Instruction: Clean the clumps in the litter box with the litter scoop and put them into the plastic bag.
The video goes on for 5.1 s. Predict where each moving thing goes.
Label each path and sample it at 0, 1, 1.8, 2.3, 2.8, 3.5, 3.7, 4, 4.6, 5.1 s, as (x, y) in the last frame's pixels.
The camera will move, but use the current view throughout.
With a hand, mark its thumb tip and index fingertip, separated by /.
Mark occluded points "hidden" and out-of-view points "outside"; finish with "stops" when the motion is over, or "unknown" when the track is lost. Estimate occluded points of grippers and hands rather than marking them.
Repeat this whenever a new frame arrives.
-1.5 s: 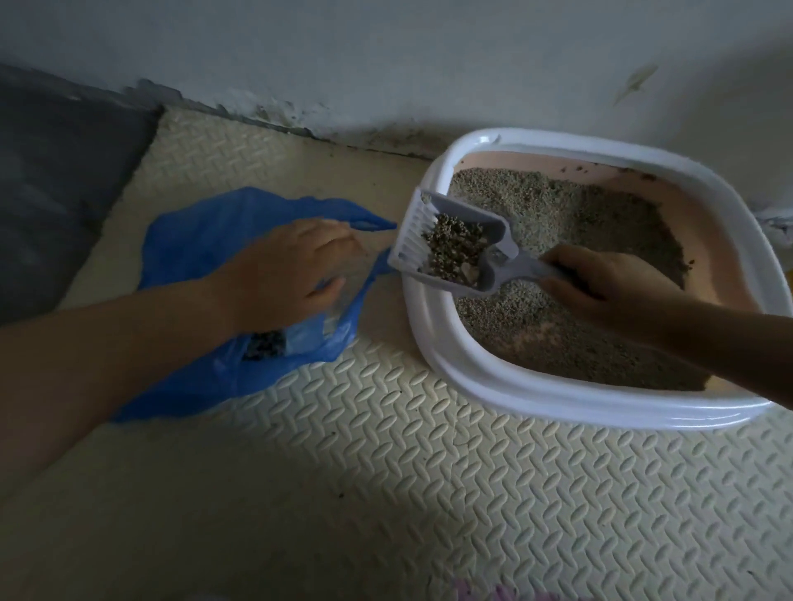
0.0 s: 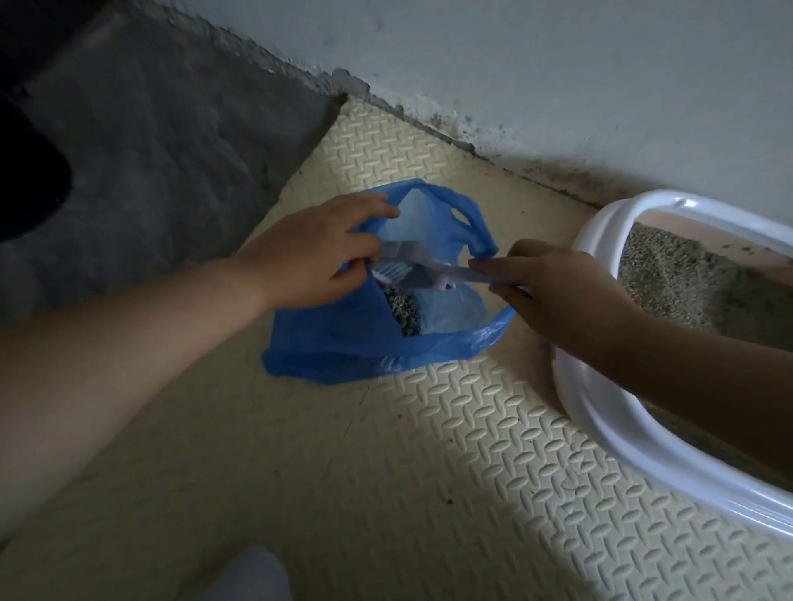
gray slotted litter scoop: (431, 270) (675, 338) (730, 389) (641, 330) (790, 335) outside outside (775, 347) outside outside
blue plastic bag: (378, 304) (427, 262) stops
left hand: (367, 261)/(363, 269) (533, 279)/(545, 270) (617, 320)/(624, 256) (617, 316)/(631, 255) (624, 316)/(620, 253) stops
right hand: (494, 282)/(465, 258) outside/(734, 339) outside/(781, 409) (660, 363)/(662, 390) outside outside outside (792, 372)/(783, 387) outside outside

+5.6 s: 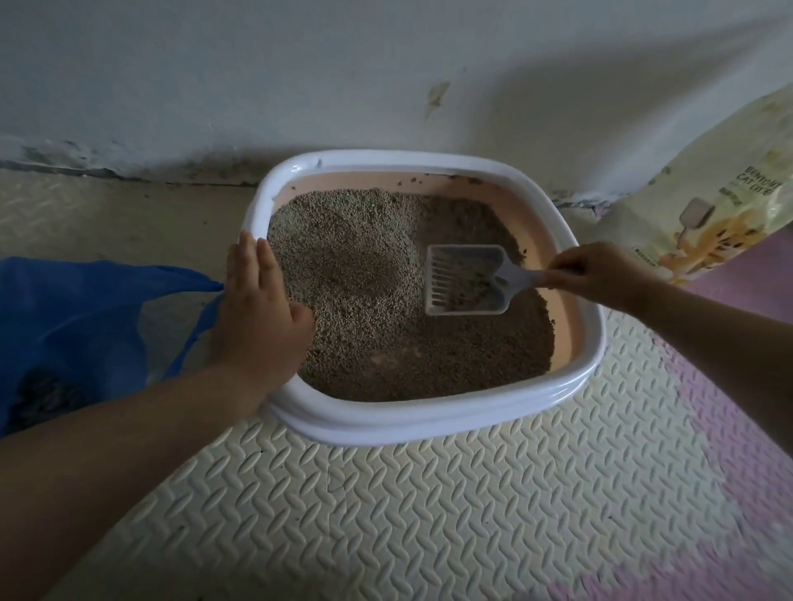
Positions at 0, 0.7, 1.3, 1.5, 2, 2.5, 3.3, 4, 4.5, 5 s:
gray slotted litter scoop: (489, 279) (475, 294) (487, 291) hidden hidden hidden (344, 335) (408, 284) (457, 260) (469, 238)
left hand: (296, 296)/(257, 238) (322, 312)/(314, 287) (344, 325)/(343, 310) unknown
right hand: (535, 276)/(545, 281) (519, 283)/(526, 281) (527, 270)/(526, 258) unknown

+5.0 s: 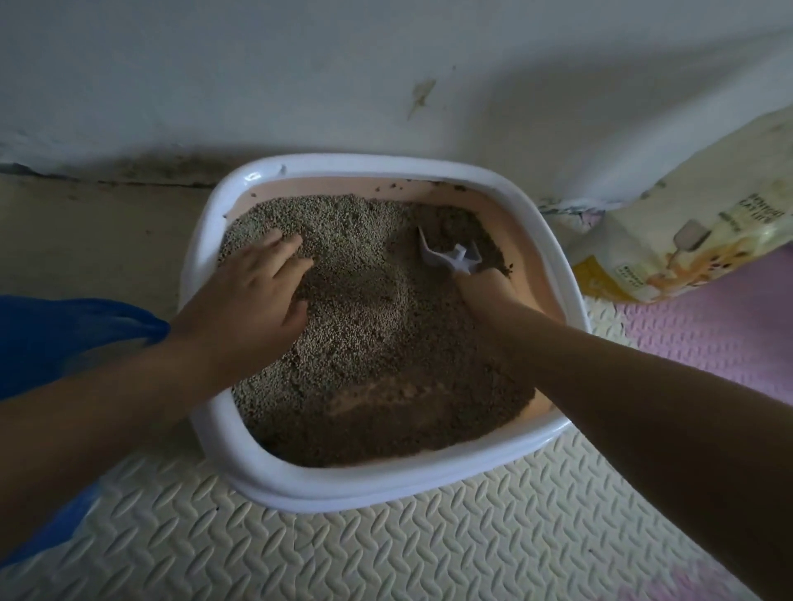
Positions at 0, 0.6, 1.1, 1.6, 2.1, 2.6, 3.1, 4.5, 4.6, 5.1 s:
gray slotted litter scoop: (454, 257) (439, 253) (385, 276) (385, 287) (371, 297) (264, 303) (96, 377) outside outside outside
blue plastic bag: (56, 347) (56, 347) (56, 347) (56, 347) (56, 347) (56, 347) (56, 347) (29, 446) (25, 448) outside
left hand: (305, 295)/(308, 254) (289, 275)/(292, 228) (221, 291)/(189, 225) (218, 291)/(188, 225) (221, 290)/(190, 226) (65, 323)/(33, 236) outside outside outside outside
right hand: (464, 273)/(461, 290) (455, 294)/(464, 326) (421, 326)/(442, 353) (429, 344)/(448, 360) (422, 346)/(437, 358) (336, 335)/(360, 346) (191, 372)/(217, 375) outside outside outside

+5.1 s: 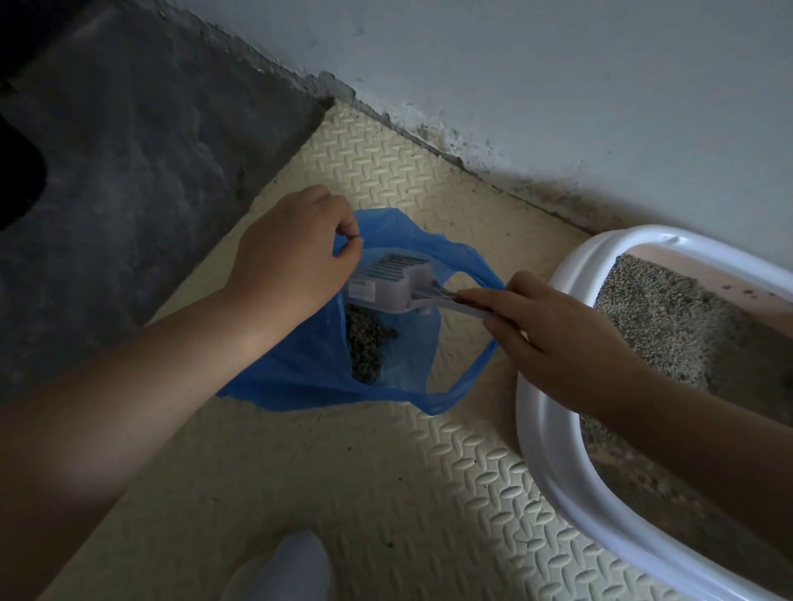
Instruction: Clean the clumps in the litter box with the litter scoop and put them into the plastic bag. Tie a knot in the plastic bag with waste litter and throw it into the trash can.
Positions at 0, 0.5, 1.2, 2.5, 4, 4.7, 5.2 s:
gray slotted litter scoop: (413, 289) (413, 293) (499, 323) (792, 545) hidden hidden hidden
blue plastic bag: (353, 328) (353, 327) (367, 340) (501, 322) (371, 333) (374, 328) (367, 324)
left hand: (357, 235)/(353, 236) (362, 237)/(356, 239) (416, 251)/(411, 245) (646, 417)/(650, 398) (467, 291)/(484, 254) (467, 279)/(454, 280) (452, 223)/(429, 234)
right hand: (486, 315)/(455, 288) (484, 324)/(458, 294) (601, 324)/(587, 361) outside (480, 351)/(464, 329) (506, 317)/(498, 310) (489, 283)/(493, 277)

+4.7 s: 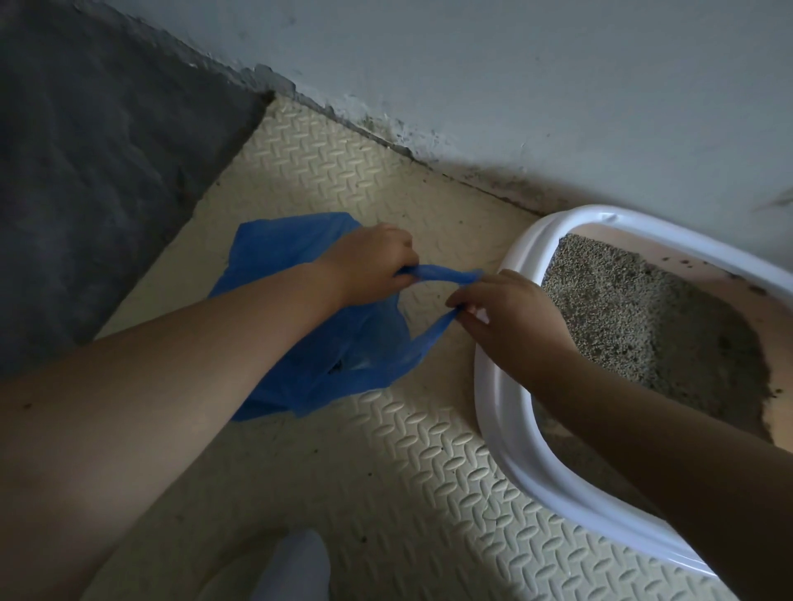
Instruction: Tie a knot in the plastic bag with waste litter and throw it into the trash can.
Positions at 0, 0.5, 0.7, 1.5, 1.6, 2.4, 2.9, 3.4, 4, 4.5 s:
blue plastic bag: (328, 330) (316, 327) (317, 326) (304, 329) (319, 318) (406, 183) (416, 212) (429, 230) (431, 234) (437, 228)
left hand: (419, 272)/(408, 273) (396, 218)/(371, 231) (393, 220)/(365, 236) (364, 178)/(347, 199) (357, 155)/(344, 178) outside/(379, 23) (434, 63)/(450, 53) (459, 71)/(495, 75) (466, 81)/(481, 88) (491, 45)/(492, 64)
right hand: (457, 308)/(449, 301) (436, 276)/(441, 269) (459, 299)/(462, 312) (440, 274)/(431, 282) (450, 238)/(438, 246) (530, 43)/(512, 38) (498, 66)/(507, 52) (473, 95)/(493, 87) (479, 87)/(476, 32) (478, 86)/(483, 82)

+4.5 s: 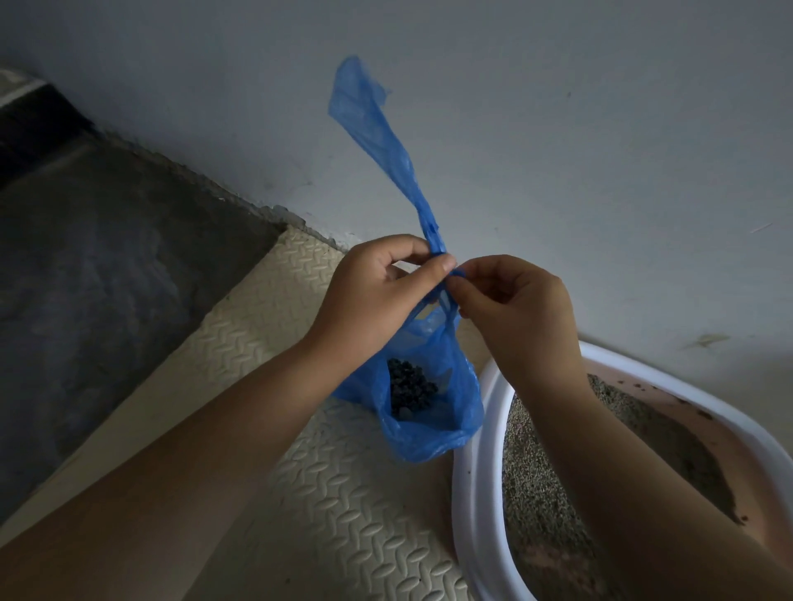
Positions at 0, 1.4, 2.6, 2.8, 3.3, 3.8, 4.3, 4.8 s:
blue plastic bag: (415, 378) (403, 390) (413, 370) (416, 372) (422, 370) (411, 365) (408, 360) (402, 368)
left hand: (453, 256)/(456, 263) (429, 279)/(426, 294) (397, 314)/(415, 317) (417, 331)/(428, 315) (424, 327)/(423, 330) (420, 297)/(398, 325) (369, 299)/(357, 303) (287, 320)/(277, 327)
right hand: (446, 275)/(449, 275) (414, 348)/(414, 301) (460, 317)/(451, 306) (464, 313)/(457, 300) (468, 310)/(464, 299) (469, 307)/(464, 297) (502, 307)/(506, 288) (528, 331)/(528, 317)

